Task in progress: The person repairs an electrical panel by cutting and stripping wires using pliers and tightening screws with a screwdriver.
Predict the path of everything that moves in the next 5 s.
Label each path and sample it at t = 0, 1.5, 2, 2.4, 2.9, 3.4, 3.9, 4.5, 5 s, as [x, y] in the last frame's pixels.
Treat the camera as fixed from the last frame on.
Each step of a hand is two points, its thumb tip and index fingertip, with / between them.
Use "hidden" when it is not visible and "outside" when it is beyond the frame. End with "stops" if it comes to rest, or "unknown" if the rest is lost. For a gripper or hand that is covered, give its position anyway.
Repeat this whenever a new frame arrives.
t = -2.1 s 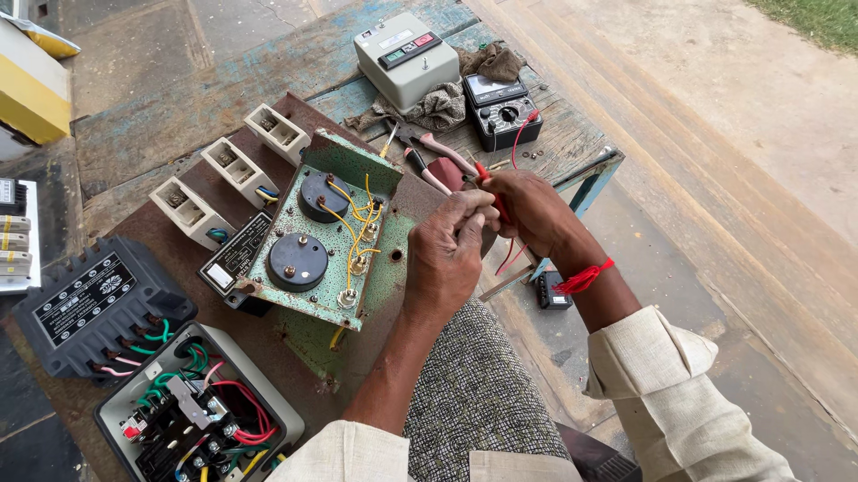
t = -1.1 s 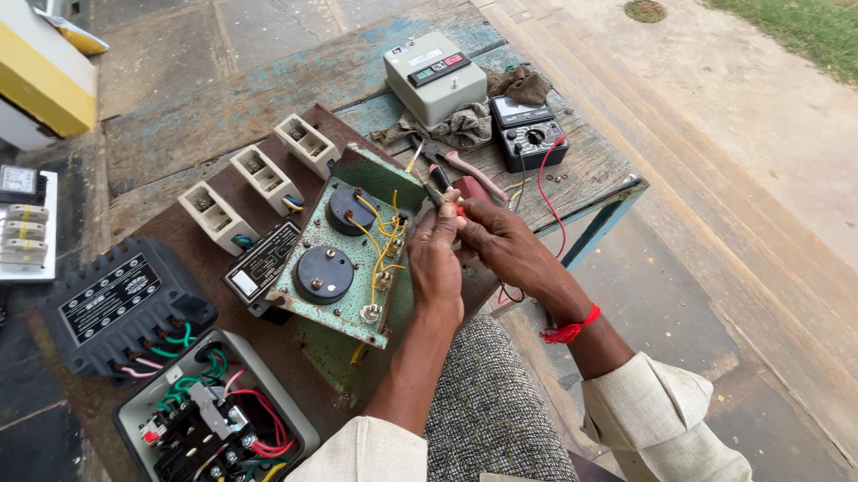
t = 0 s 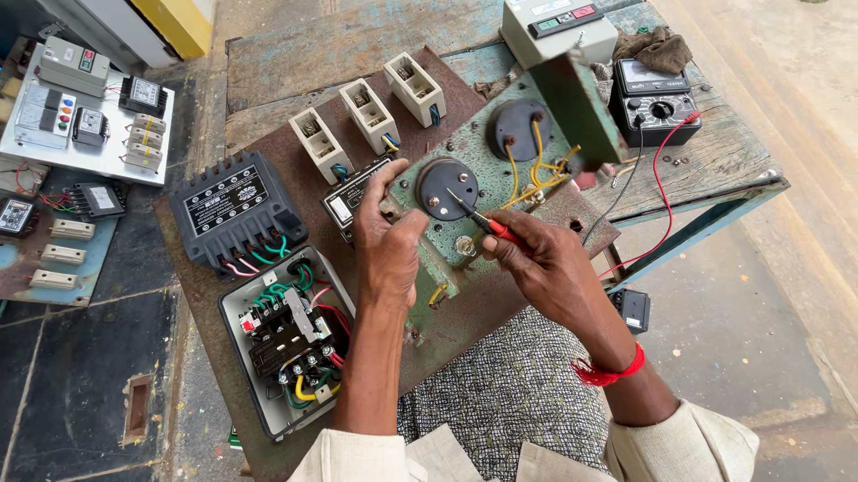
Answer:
green metal meter panel with yellow wires: [496, 167] [506, 194] [506, 195] [509, 196] [511, 196] [506, 194] stops
red multimeter probe: [499, 229] [487, 246] [490, 246] [491, 245] [491, 246] [522, 222] [484, 215] [485, 217] [500, 232]
left hand: [424, 216]/[409, 164] [444, 224]/[422, 182] [436, 228]/[439, 198] [440, 224]/[447, 206] [447, 231]/[450, 212] [447, 229]/[446, 214] [442, 231]/[444, 219] [446, 236]/[448, 223] [450, 233]/[448, 219]
right hand: [487, 242]/[488, 219] [477, 256]/[479, 237] [480, 256]/[481, 234] [481, 257]/[482, 236] [482, 257]/[481, 235] [511, 225]/[514, 199] [472, 215]/[491, 221] [472, 220]/[490, 225] [497, 237]/[497, 219]

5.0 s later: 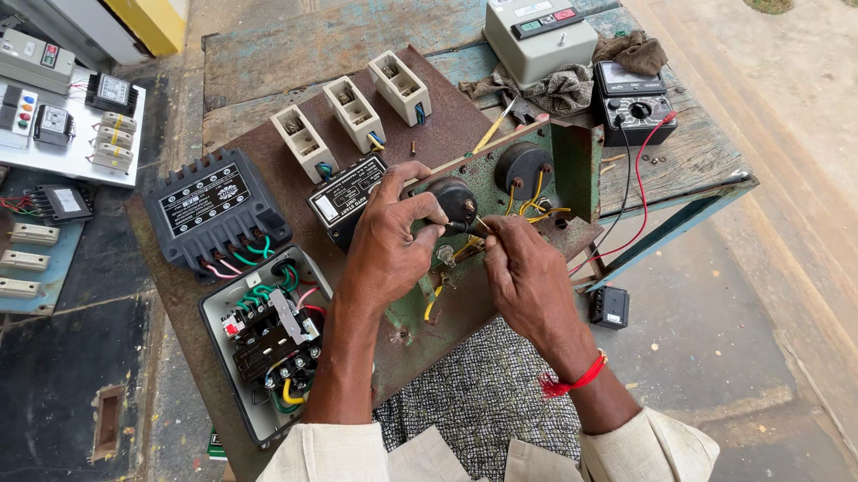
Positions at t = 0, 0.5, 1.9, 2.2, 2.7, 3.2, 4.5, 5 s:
green metal meter panel with yellow wires: [493, 190] [497, 192] [497, 192] [495, 191] [494, 192] [493, 195] [419, 186] [414, 194]
red multimeter probe: [491, 233] [460, 245] [482, 217] [480, 219] [482, 226] [537, 221] hidden hidden
black multimeter probe: [464, 229] hidden [458, 226] [456, 231] [456, 230] [523, 205] [580, 124] [580, 124]
left hand: [440, 234]/[438, 220] [440, 231]/[440, 218] [443, 236]/[441, 221] [441, 239]/[440, 225] [443, 238]/[442, 227] [440, 231]/[422, 152] [375, 230]/[331, 189] [371, 237]/[328, 195]
right hand: [488, 237]/[487, 220] [450, 250]/[462, 230] [471, 222]/[487, 219] [468, 222]/[490, 227] [463, 233]/[485, 226] [519, 222]/[535, 213] [604, 182]/[602, 173] [518, 232]/[519, 220]

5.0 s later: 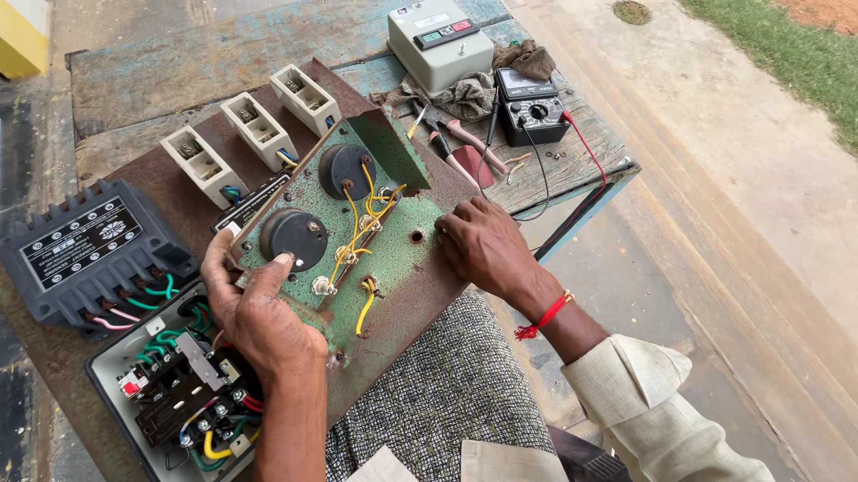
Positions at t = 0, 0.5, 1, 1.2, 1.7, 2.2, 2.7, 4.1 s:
green metal meter panel with yellow wires: [328, 212] [334, 214] [331, 217] [331, 215] [334, 216] [331, 217] [348, 212] [393, 199]
pliers with pink handles: [448, 133] [448, 133] [448, 133] [425, 124] [392, 109] [461, 10] [452, 269] [395, 302]
left hand: [285, 263]/[230, 223] [295, 263]/[241, 225] [291, 265]/[241, 230] [294, 269]/[243, 234] [302, 267]/[257, 241] [296, 267]/[254, 237] [309, 265]/[262, 232] [342, 247]/[326, 221]
right hand: [442, 238]/[442, 225] [514, 161]/[514, 153] [460, 124]/[460, 126] [449, 119]/[470, 136] [440, 113]/[449, 122] [526, 22]/outside [461, 239]/[448, 254] [428, 359]/[412, 310]

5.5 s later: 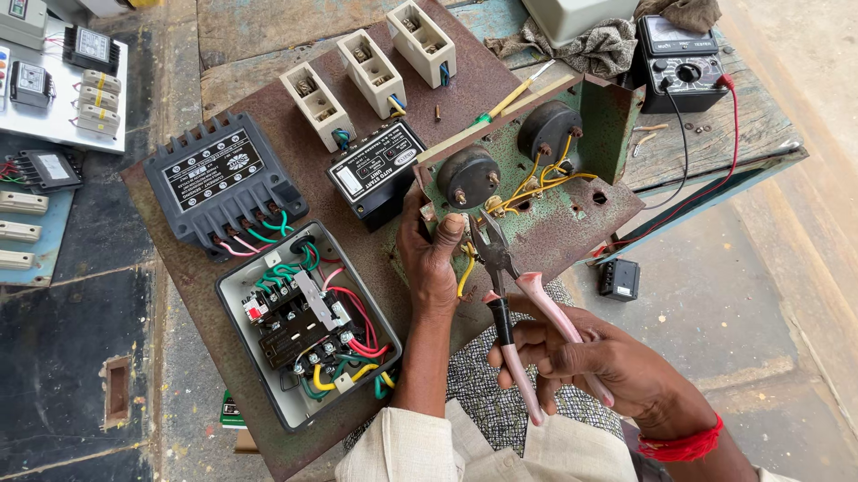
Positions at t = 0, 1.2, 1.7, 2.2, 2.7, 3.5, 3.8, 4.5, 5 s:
green metal meter panel with yellow wires: [516, 158] [525, 163] [529, 170] [533, 171] [536, 177] [528, 178] [526, 175] [536, 175] [532, 171]
pliers with pink handles: [512, 288] [543, 270] [543, 232] [557, 227] [564, 223] [560, 223] [555, 227] [567, 220] [504, 276]
left hand: [458, 219]/[433, 173] [471, 224]/[444, 179] [463, 235]/[449, 178] [461, 239]/[449, 180] [462, 233]/[454, 195] [458, 234]/[447, 192] [457, 231]/[449, 193] [460, 231]/[451, 185] [465, 218]/[433, 163]
right hand: [553, 369]/[497, 298] [589, 340]/[526, 280] [604, 315]/[518, 245] [626, 290]/[534, 240] [618, 304]/[598, 238] [595, 304]/[582, 245] [610, 290]/[551, 245] [599, 295]/[600, 234] [561, 345]/[503, 294]

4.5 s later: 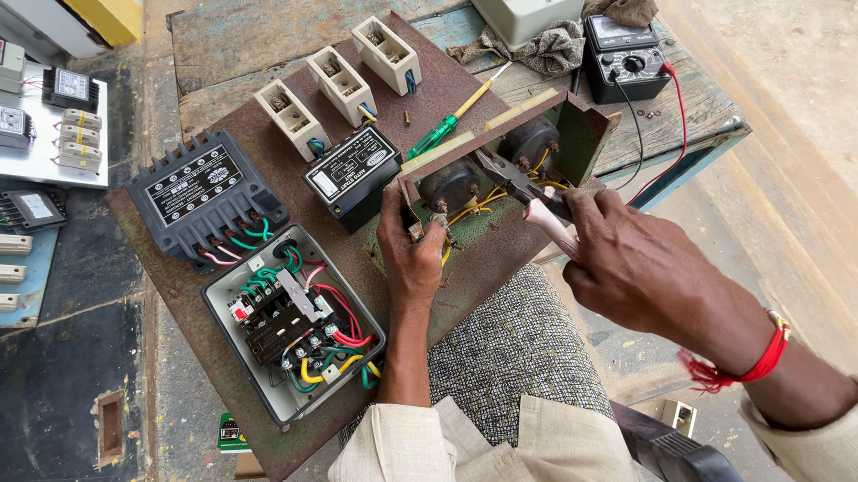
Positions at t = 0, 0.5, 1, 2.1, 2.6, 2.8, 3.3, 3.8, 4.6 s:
green metal meter panel with yellow wires: [499, 163] [495, 160] [494, 162] [482, 153] [486, 154] [484, 154] [467, 148] [476, 152] [373, 105]
pliers with pink handles: [534, 204] [475, 259] [460, 239] [451, 239] [454, 241] [451, 245] [470, 251] [481, 249] [528, 216]
left hand: [433, 223]/[421, 181] [436, 210]/[401, 162] [438, 213]/[404, 162] [447, 225]/[394, 170] [450, 223]/[398, 170] [457, 229]/[396, 172] [438, 203]/[384, 164] [425, 186]/[412, 162] [330, 209]/[270, 163]
right hand: [571, 271]/[566, 214] [532, 317]/[478, 277] [501, 279]/[454, 258] [498, 292]/[441, 249] [478, 305]/[445, 263] [473, 311]/[449, 290] [515, 320]/[465, 251] [514, 321]/[475, 267] [501, 275]/[506, 216]

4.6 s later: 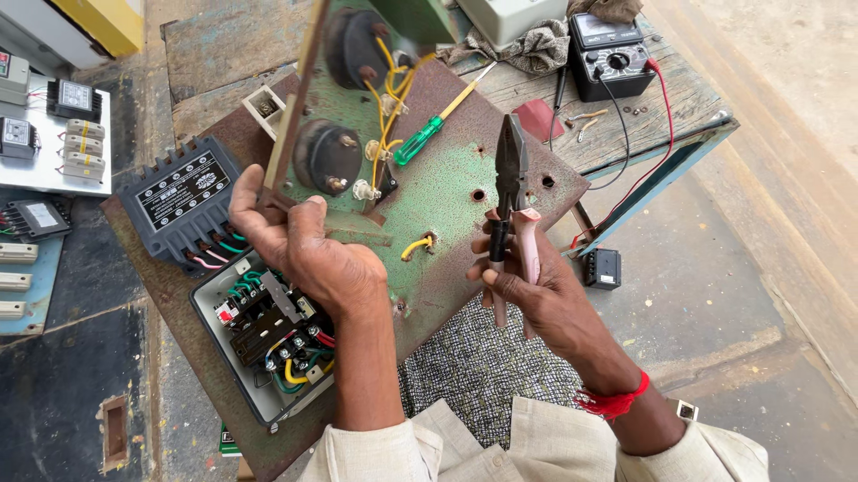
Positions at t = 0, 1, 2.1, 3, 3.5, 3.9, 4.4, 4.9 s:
green metal meter panel with yellow wires: [355, 107] [568, 96] [792, 45] [775, 78] [777, 77] [784, 60] [781, 72] [768, 100]
pliers with pink handles: [512, 214] [683, 180] [806, 130] [786, 132] [781, 115] [780, 116] [759, 119] [731, 125]
left hand: [315, 208]/[257, 165] [552, 208]/[528, 147] [690, 85]/[703, 59] [682, 105]/[700, 80] [679, 108]/[698, 85] [743, 64]/[719, 82] [738, 80]/[732, 84] [725, 91]/[724, 90]
right hand: [486, 273]/[492, 214] [637, 206]/[651, 181] [745, 130]/[782, 124] [729, 139]/[764, 134] [727, 132]/[753, 131] [721, 133]/[751, 130] [720, 135]/[750, 128] [762, 142]/[764, 101]

